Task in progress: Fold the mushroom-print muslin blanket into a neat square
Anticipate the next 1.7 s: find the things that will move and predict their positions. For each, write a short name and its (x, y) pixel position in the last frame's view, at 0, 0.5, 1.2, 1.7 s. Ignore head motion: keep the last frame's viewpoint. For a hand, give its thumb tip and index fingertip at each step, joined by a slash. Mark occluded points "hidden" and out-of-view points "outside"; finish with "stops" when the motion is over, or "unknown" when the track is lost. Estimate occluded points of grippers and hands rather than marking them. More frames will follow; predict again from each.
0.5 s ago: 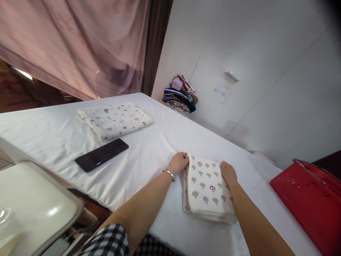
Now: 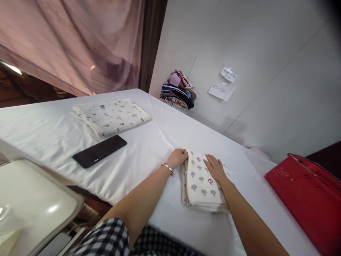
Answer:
left hand: (187, 154)/(185, 159) (190, 163)/(186, 164) (190, 163)/(188, 166) (189, 170)/(189, 168)
right hand: (206, 162)/(205, 156) (206, 161)/(205, 156) (205, 161)/(205, 156) (197, 168)/(197, 160)

